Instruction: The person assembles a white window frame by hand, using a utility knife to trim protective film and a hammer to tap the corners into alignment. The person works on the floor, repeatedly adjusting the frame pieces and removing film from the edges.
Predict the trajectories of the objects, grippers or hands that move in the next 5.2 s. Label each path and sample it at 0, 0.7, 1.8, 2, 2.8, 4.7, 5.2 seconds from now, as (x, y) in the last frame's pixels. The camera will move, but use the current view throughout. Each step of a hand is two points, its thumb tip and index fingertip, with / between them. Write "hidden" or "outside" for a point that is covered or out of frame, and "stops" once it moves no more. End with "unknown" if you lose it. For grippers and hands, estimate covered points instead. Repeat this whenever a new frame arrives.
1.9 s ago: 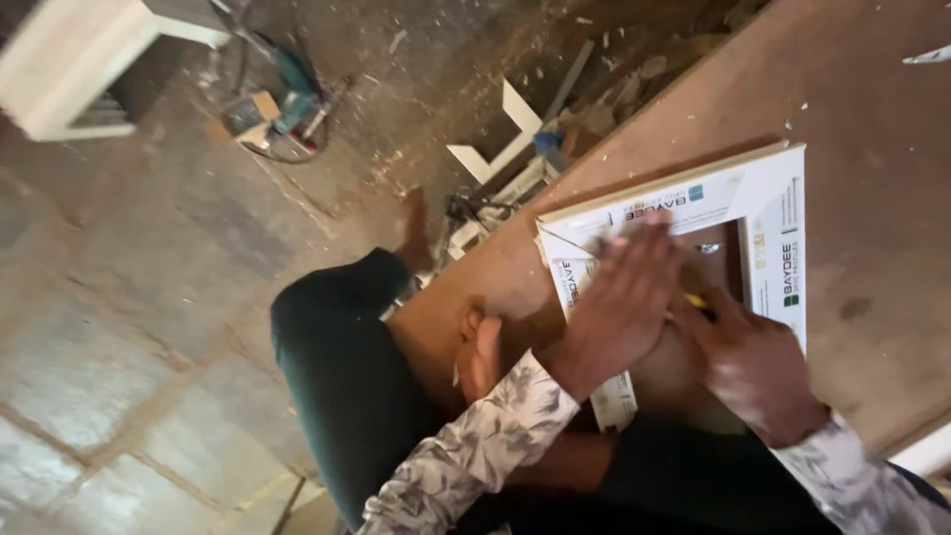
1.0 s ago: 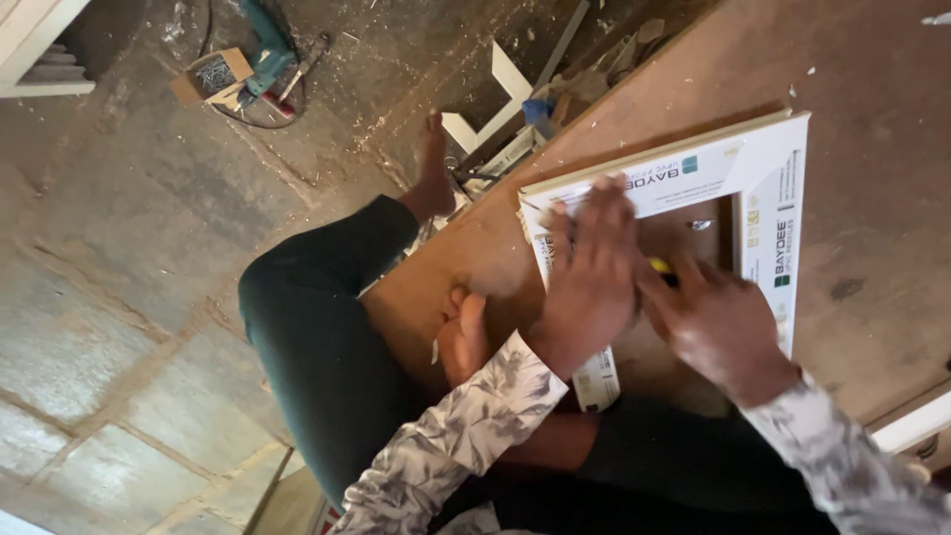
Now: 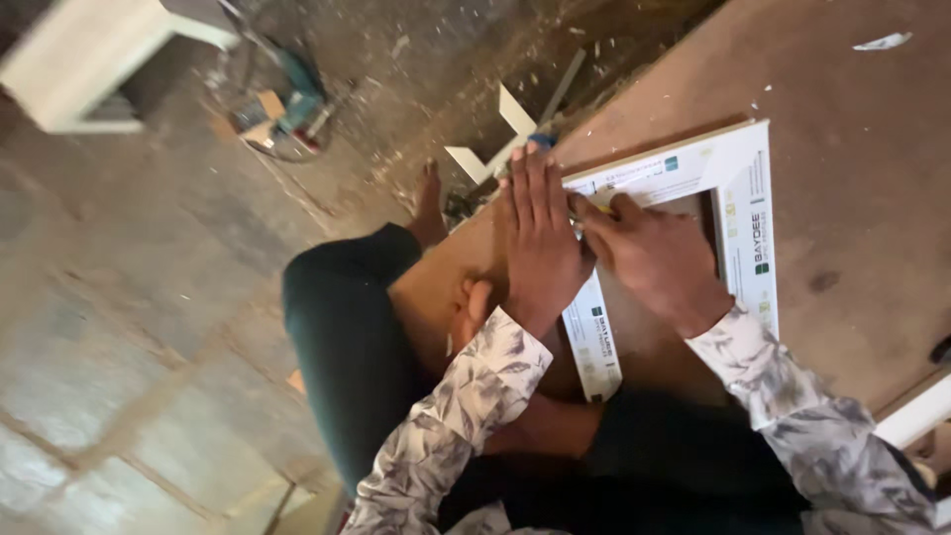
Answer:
white uPVC window frame: (676, 320) (664, 320) (664, 302) (670, 280) (917, 387) (549, 281) (523, 255)
yellow-handled chisel: (599, 205) (871, 308) (781, 312) (775, 315) outside hidden (851, 337)
left hand: (583, 227)/(548, 172) (543, 187)/(521, 183) (549, 182)/(544, 166) (532, 200)/(504, 170) outside/(447, 403) outside/(716, 520) (655, 506)/(641, 449)
right hand: (599, 236)/(588, 205) (851, 317)/(870, 298) (735, 309)/(784, 292) (707, 321)/(782, 285) outside unknown

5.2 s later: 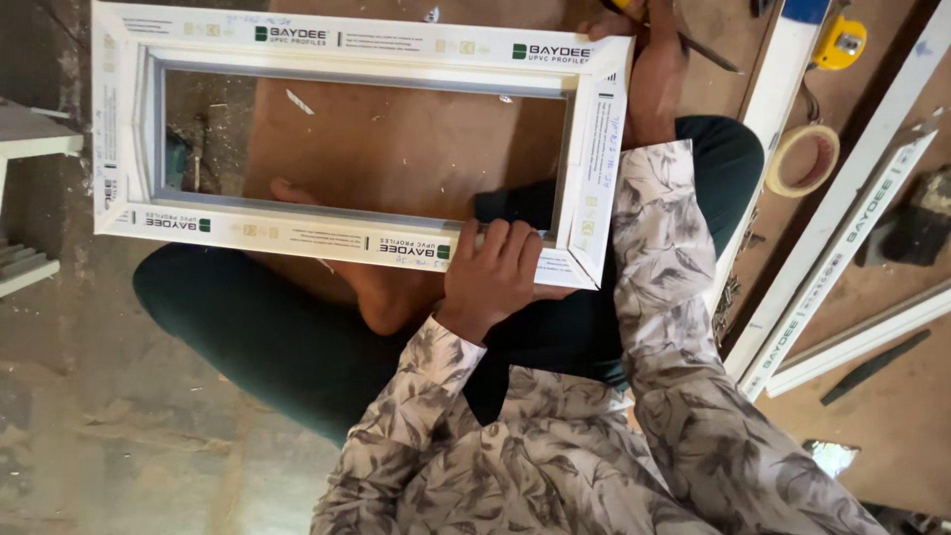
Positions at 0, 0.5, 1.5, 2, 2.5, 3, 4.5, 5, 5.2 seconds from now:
white uPVC window frame: (361, 141) (358, 138) (343, 135) (348, 129) (343, 132) (350, 130) outside (392, 13) (424, 51)
yellow-handled chisel: (654, 18) (676, 25) (653, 14) (661, 24) (659, 20) (638, 25) hidden (516, 69) (612, 45)
left hand: (570, 285)/(529, 240) (566, 250)/(540, 226) (550, 224)/(537, 206) (548, 272)/(509, 209) (544, 263)/(508, 214) (542, 258)/(510, 203) (167, 90)/(190, 88) (169, 124)/(137, 99) (197, 190)/(147, 134)
right hand: outside/(630, 17) outside/(598, 27) outside/(599, 1) (607, 6)/(602, 16) outside/(606, 14) (597, 2)/(600, 7) unknown

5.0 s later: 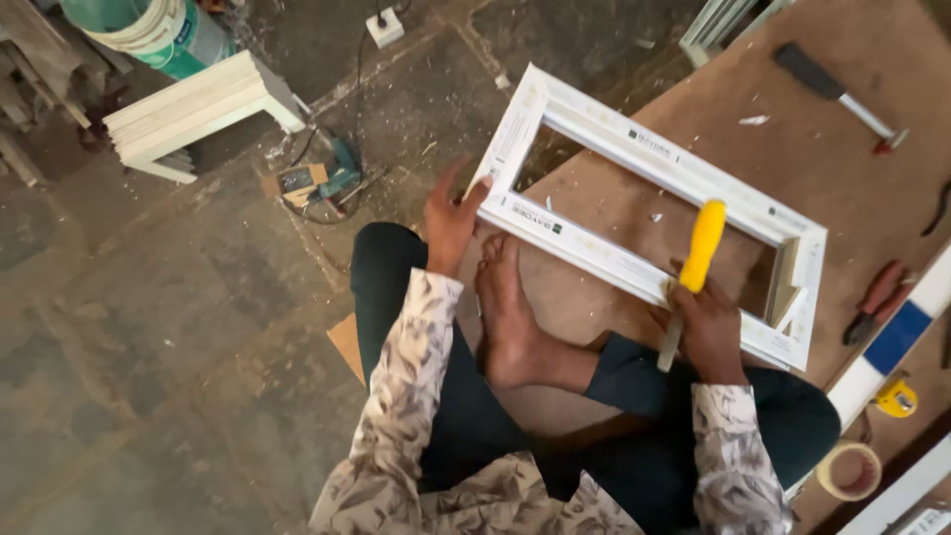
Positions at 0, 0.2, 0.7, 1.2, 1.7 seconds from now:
white uPVC window frame: (649, 215) (669, 242) (710, 290) (712, 292) (670, 313)
yellow-handled chisel: (691, 282) (758, 306) (871, 261) (871, 277) (785, 288)
left hand: (487, 182)/(472, 160) (504, 222)/(499, 182) (555, 173)/(559, 155) (599, 163)/(576, 145) (602, 190)/(561, 183)
right hand: (659, 304)/(677, 294) (716, 324)/(734, 315) (800, 286)/(852, 286) (788, 271)/(828, 275) (749, 289)/(756, 266)

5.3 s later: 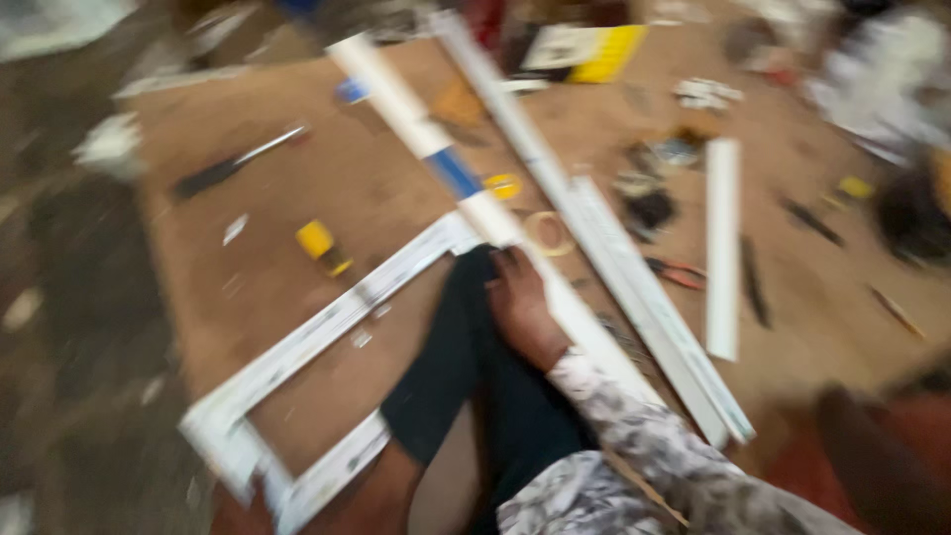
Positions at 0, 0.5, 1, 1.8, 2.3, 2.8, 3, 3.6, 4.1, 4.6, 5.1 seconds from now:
white uPVC window frame: hidden (394, 319) (375, 314) (373, 307) (376, 310) (376, 307) (377, 306) (372, 307) (372, 307) (372, 307) (364, 314)
yellow-handled chisel: (336, 267) (336, 267) (320, 265) (294, 379) (286, 388) (260, 380) (276, 381) (297, 379) (293, 359) (266, 358) (111, 331)
right hand: (487, 285)/(496, 253) (347, 257)/(320, 241) (324, 281)/(304, 263) (309, 390)/(289, 362) (303, 392)/(278, 378) (284, 388)/(257, 372) (295, 387)/(266, 371) (332, 386)/(304, 366) (303, 380)/(282, 354) (257, 421)/(254, 414) (96, 381)/(99, 371)

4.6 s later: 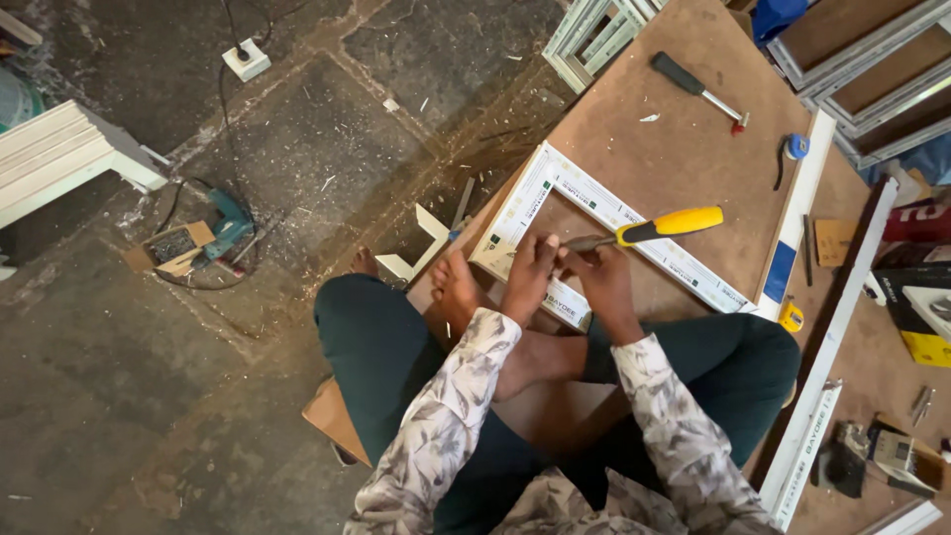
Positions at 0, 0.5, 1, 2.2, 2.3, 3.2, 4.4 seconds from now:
white uPVC window frame: (609, 270) (607, 268) (608, 273) (583, 295) (582, 293) (591, 292) (594, 292)
yellow-handled chisel: (636, 232) (633, 114) (626, 117) (676, 281) (674, 280) (670, 273) (665, 270)
left hand: (551, 237)/(553, 242) (527, 218)/(520, 223) (531, 220)/(525, 226) (540, 181)/(541, 180) (540, 182)/(541, 180) (567, 189)/(569, 163) (561, 136)/(553, 135)
right hand: (563, 247)/(561, 240) (568, 117)/(573, 115) (560, 129)/(565, 135) (630, 254)/(643, 253) (630, 253)/(641, 252) stops

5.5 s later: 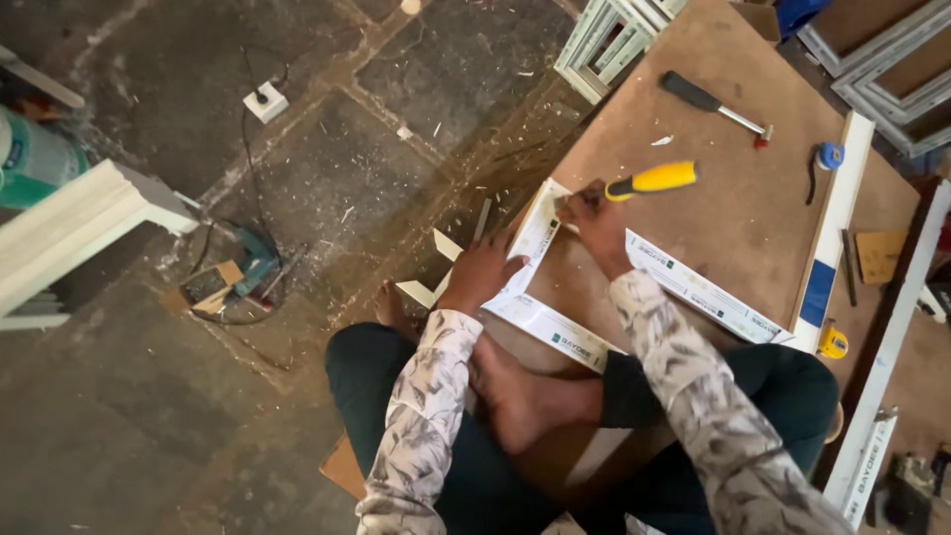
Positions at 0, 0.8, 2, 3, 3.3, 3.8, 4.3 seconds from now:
yellow-handled chisel: (627, 187) (629, 162) (619, 173) (699, 303) (685, 299) (683, 292) (676, 288)
left hand: (530, 257)/(509, 224) (533, 262)/(511, 233) (535, 261)/(512, 232) (524, 243)/(516, 210) (536, 210)/(538, 181) (544, 205)/(547, 188) (548, 200)/(532, 189)
right hand: (563, 185)/(570, 186) (561, 160)/(567, 163) (553, 183)/(561, 185) (633, 300)/(639, 295) (631, 295)/(642, 290) (629, 291)/(639, 289) (626, 287)/(634, 284)

